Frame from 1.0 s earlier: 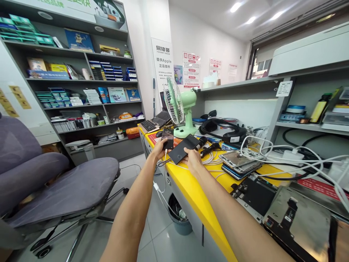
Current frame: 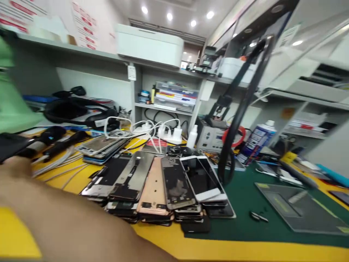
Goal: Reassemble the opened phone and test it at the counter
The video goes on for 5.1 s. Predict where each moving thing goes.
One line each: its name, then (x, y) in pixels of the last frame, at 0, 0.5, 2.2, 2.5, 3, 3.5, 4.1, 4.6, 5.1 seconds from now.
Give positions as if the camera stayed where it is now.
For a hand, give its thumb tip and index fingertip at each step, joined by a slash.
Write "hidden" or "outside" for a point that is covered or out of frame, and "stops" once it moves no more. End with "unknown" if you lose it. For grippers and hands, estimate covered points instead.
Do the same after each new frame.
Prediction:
black phone screen panel: (8, 145) hidden (35, 155) (30, 160) (31, 160) (31, 161) (30, 160) (25, 162) (38, 158)
left hand: (160, 138)/(163, 138) (164, 133)/(168, 133) outside outside outside outside outside unknown

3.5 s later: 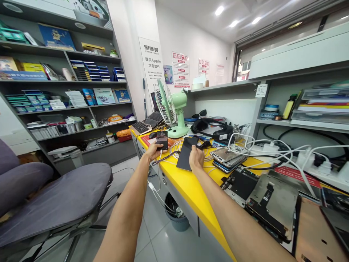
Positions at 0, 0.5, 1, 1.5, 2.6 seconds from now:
opened phone with white charging cable: (162, 141) (163, 143) (161, 145) (159, 148) (159, 148)

